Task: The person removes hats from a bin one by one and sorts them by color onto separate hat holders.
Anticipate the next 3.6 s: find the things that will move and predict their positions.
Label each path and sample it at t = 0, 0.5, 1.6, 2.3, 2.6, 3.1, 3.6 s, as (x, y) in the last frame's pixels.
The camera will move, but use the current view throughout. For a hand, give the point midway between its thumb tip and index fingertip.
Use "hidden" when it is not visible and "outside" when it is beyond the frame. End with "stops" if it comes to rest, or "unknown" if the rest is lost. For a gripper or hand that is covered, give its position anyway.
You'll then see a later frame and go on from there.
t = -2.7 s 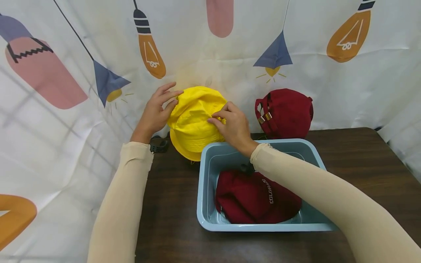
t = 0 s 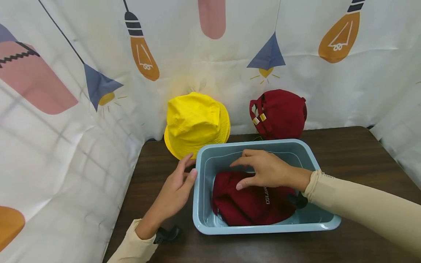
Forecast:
dark red baseball cap with white lettering: (253, 199) (253, 199) (249, 198) (251, 186) (254, 176) (262, 151) (284, 98)
left hand: (188, 163) (195, 168) stops
right hand: (228, 180) (228, 191) (233, 187) (252, 166) (261, 154) (276, 123) (313, 68)

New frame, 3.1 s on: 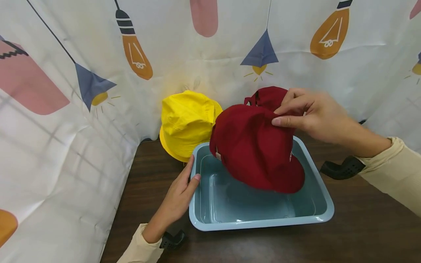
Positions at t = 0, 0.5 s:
dark red baseball cap with white lettering: (255, 147) (276, 94)
right hand: (269, 120) (304, 65)

